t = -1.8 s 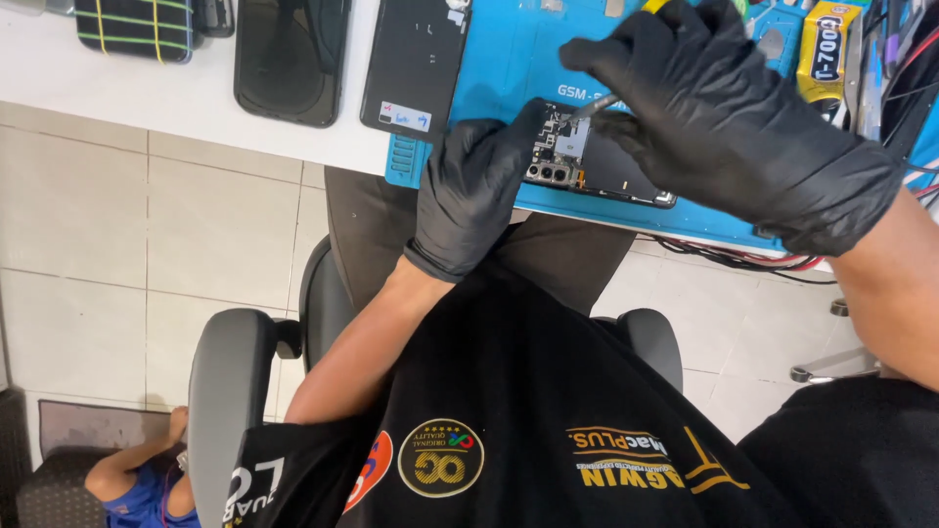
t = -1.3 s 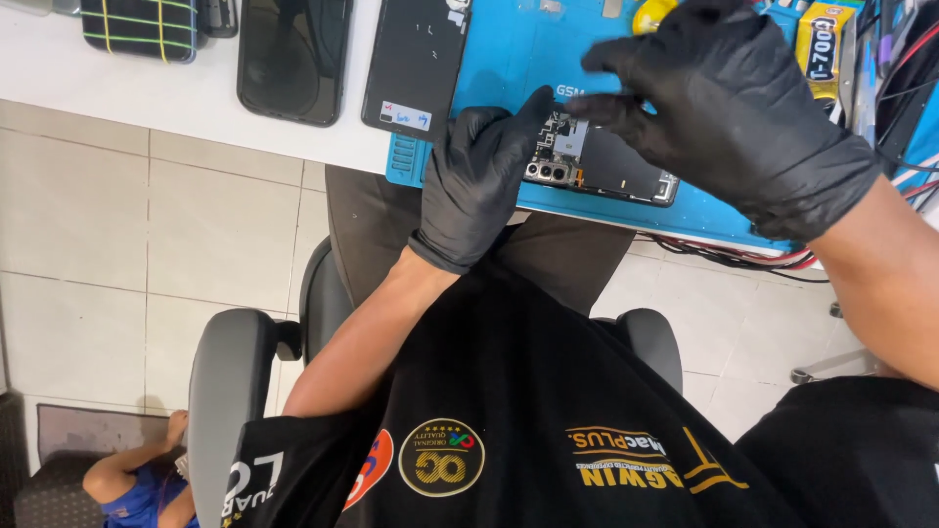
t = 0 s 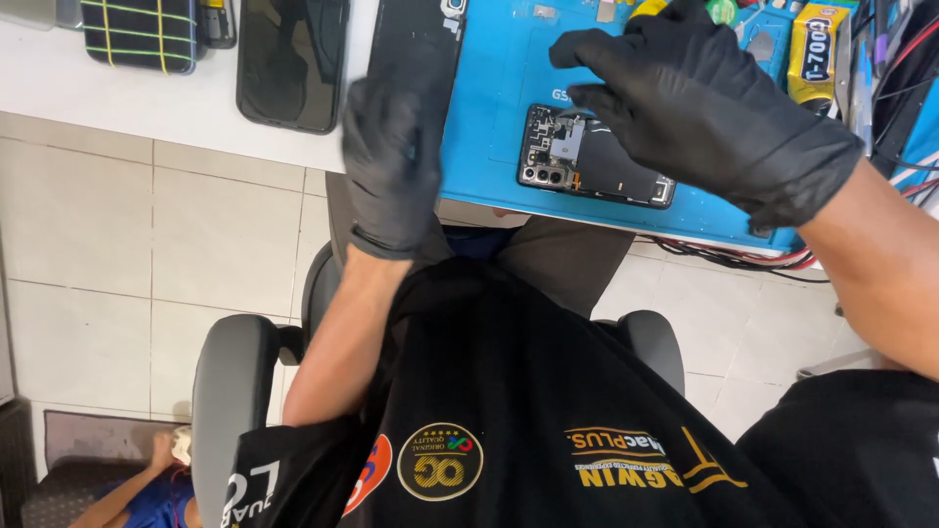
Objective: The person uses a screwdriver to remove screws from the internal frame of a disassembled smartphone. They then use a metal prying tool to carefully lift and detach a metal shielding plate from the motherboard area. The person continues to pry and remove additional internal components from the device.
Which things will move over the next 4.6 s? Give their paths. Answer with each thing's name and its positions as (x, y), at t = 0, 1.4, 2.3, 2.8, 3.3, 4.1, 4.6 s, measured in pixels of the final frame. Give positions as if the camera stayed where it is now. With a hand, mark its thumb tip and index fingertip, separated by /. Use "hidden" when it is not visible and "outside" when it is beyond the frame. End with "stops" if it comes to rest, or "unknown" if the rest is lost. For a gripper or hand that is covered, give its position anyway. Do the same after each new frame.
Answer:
precision screwdriver with red cap: (599, 106) (589, 103) (657, 117) (624, 153) (607, 165) (604, 173) (575, 160)
left hand: (406, 105)/(404, 95) (517, 110)/(560, 72) (536, 96)/(601, 66) (542, 85)/(573, 94) (404, 96)/(468, 34) (465, 76)/(476, 55) (543, 183)/(543, 124)
right hand: (584, 90)/(566, 55) (607, 80)/(608, 94) (675, 95)/(679, 115) (634, 140)/(633, 139) (604, 159)/(620, 144) (606, 166)/(615, 148) (603, 173)/(566, 133)

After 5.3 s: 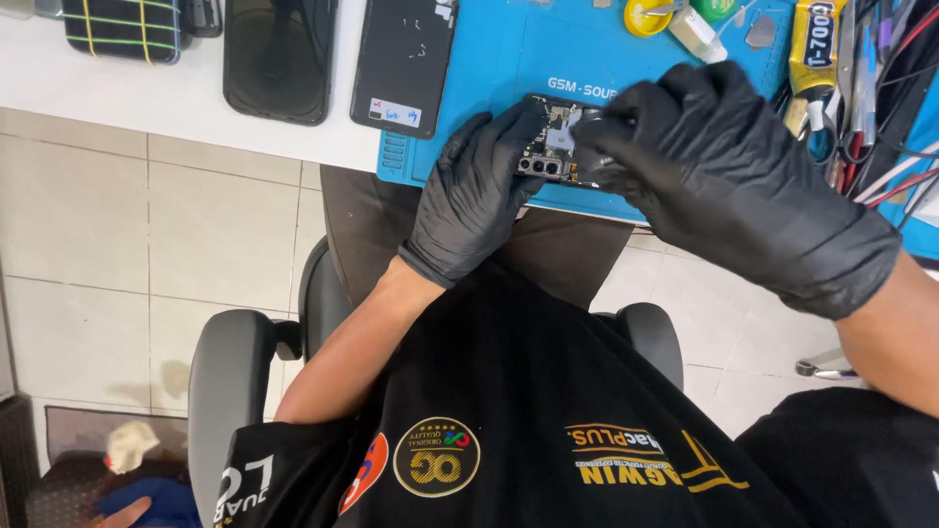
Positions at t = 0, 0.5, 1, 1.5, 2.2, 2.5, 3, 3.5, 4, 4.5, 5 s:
precision screwdriver with red cap: (587, 153) (597, 166) (598, 141) (570, 130) (568, 132) (573, 130) (568, 143) (567, 146) (566, 140) (574, 139) (562, 140)
left hand: (537, 174)/(537, 112) (565, 174)/(568, 126) (441, 81)/(416, 81) (446, 85)/(439, 42) (487, 114)/(540, 68) (486, 119)/(539, 69) (486, 127)/(541, 75) (510, 133)/(531, 74) (509, 127)/(530, 73) (506, 123)/(529, 75) (500, 125)/(529, 76)
right hand: (607, 166)/(584, 125) (611, 155)/(605, 133) (611, 125)/(617, 114) (568, 128)/(583, 100) (559, 136)/(579, 99) (564, 128)/(612, 137) (574, 127)/(594, 122) (567, 141)/(539, 98) (575, 147)/(547, 91) (555, 174)/(551, 107) (570, 168)/(558, 112)

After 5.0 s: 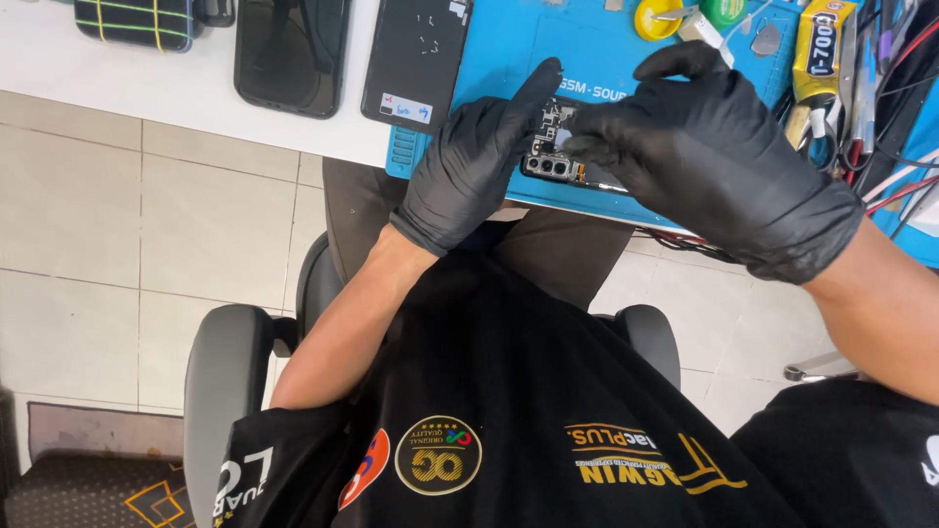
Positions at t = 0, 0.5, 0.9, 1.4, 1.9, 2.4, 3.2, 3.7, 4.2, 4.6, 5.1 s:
precision screwdriver with red cap: (575, 141) (580, 142) (564, 143) (557, 130) (561, 140) (562, 141) (563, 141) (601, 144) (593, 145) (593, 144) (594, 126)
left hand: (511, 124)/(545, 76) (525, 123)/(548, 74) (510, 124)/(543, 78) (501, 133)/(540, 79) (510, 137)/(526, 86) (503, 123)/(537, 75) (514, 127)/(540, 82) (488, 128)/(583, 81) (503, 98)/(575, 63) (420, 28)/outside (502, 100)/(559, 51)
right hand: (582, 168)/(573, 113) (603, 150)/(592, 117) (570, 132)/(593, 118) (549, 137)/(554, 113) (522, 166)/(533, 98) (548, 154)/(553, 122) (587, 129)/(584, 127) (614, 132)/(610, 128) (594, 147)/(613, 129) (603, 150)/(603, 121) (605, 122)/(601, 112)

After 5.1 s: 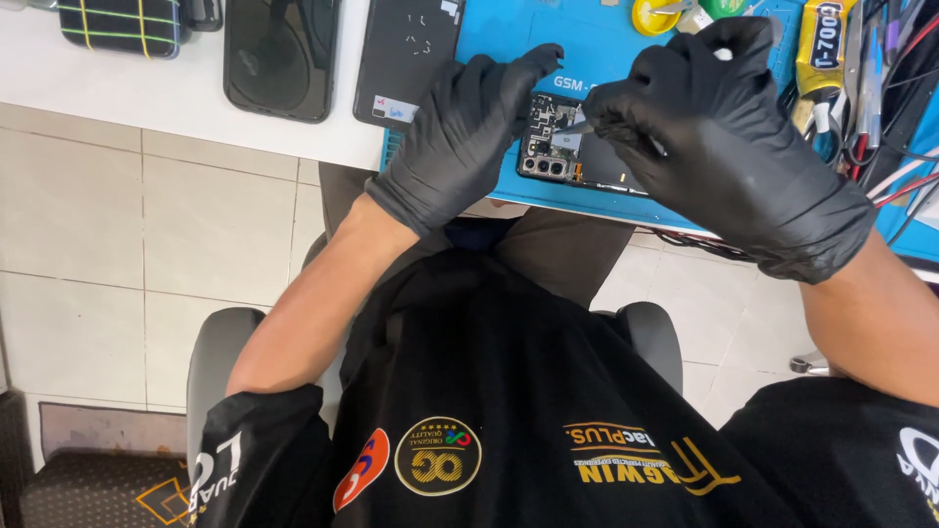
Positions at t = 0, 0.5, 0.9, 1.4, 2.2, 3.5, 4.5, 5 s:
precision screwdriver with red cap: (585, 126) (593, 88) (583, 93) (576, 96) hidden (598, 95) (601, 137) (637, 129)
left hand: (493, 100)/(548, 50) (504, 108)/(555, 49) (521, 115)/(543, 42) (509, 109)/(544, 42) (511, 118)/(524, 78) (510, 82)/(574, 39) (543, 91)/(549, 100) (467, 53)/(514, 45)
right hand: (597, 122)/(593, 112) (614, 76)/(613, 74) (597, 77)/(602, 80) (585, 77)/(592, 84) (519, 81)/(560, 78) (553, 114)/(575, 64) (609, 145)/(602, 128) (657, 130)/(631, 119)

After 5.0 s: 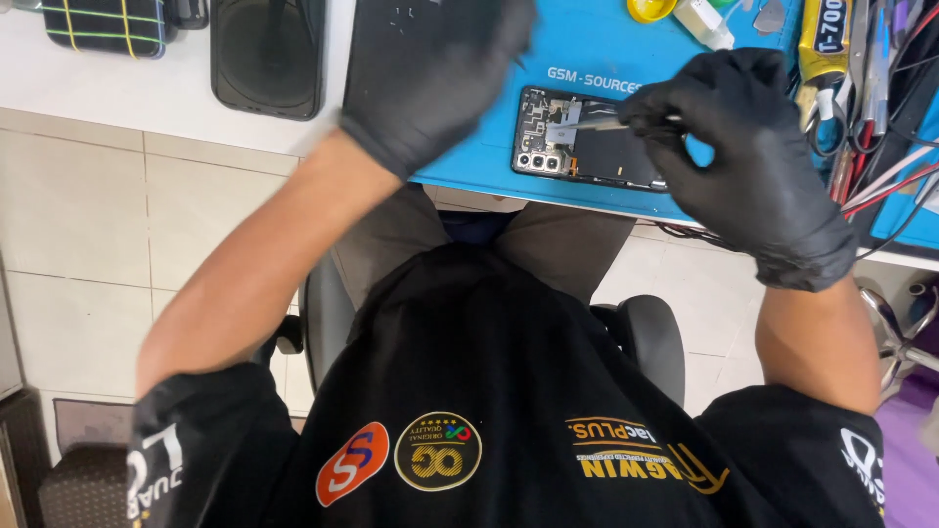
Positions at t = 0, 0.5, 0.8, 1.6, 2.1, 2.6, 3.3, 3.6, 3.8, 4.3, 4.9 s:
precision screwdriver with red cap: (631, 122) (935, 135) (786, 156) (810, 217) (669, 148) (632, 124) (614, 121) (612, 121) (597, 126) (561, 129) (564, 126)
curved black metal tweezers: (779, 103) (779, 103) (779, 103) (511, 166) (509, 137) (518, 138) (524, 135) stops
left hand: (458, 47)/(504, 38) (381, 16)/outside (419, 40)/(399, 34) (512, 181)/(524, 161) (475, 119)/(497, 134) (480, 109)/(493, 126) (477, 110)/(494, 131) (468, 109)/(495, 125) (474, 104)/(497, 115) (467, 113)/(495, 119) (461, 111)/(502, 119)
right hand: (652, 123)/(624, 112) (900, 134)/(880, 114) (749, 141)/(779, 152) (778, 195)/(739, 198) (694, 109)/(771, 56) (651, 90)/(699, 42) (627, 92)/(665, 44) (622, 92)/(650, 49) (585, 117)/(610, 62) (547, 136)/(552, 97) (534, 135)/(557, 85)

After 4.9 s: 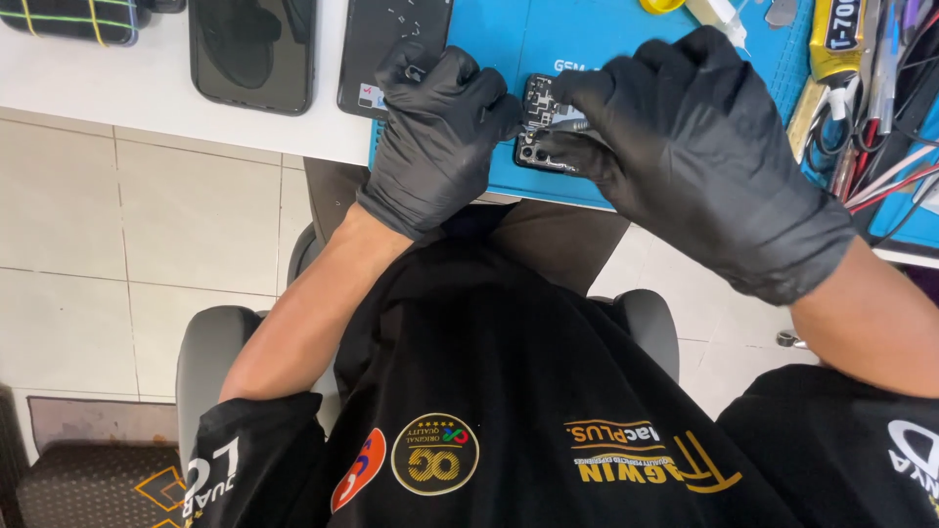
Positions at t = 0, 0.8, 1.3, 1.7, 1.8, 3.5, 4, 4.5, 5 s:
precision screwdriver with red cap: (577, 125) (569, 115) (577, 115) (582, 100) (606, 98) (476, 14) (612, 95) (606, 137) (603, 133)
curved black metal tweezers: (524, 125) (524, 122) (526, 122) (525, 120) (526, 120) (387, 27) (402, 17) (530, 118) (526, 133)
left hand: (464, 105)/(508, 114) (455, 115)/(511, 110) (455, 115)/(504, 117) (459, 112)/(504, 115) (457, 112)/(503, 117) (402, 28)/outside (373, 17)/(370, 28) (531, 88)/(516, 80) (484, 118)/(516, 100)
right hand: (545, 134)/(570, 80) (572, 117)/(570, 72) (552, 126)/(571, 81) (568, 111)/(585, 79) (569, 113)/(584, 66) outside/(522, 21) (671, 66)/(676, 116) (638, 126)/(629, 131) (621, 121)/(618, 123)

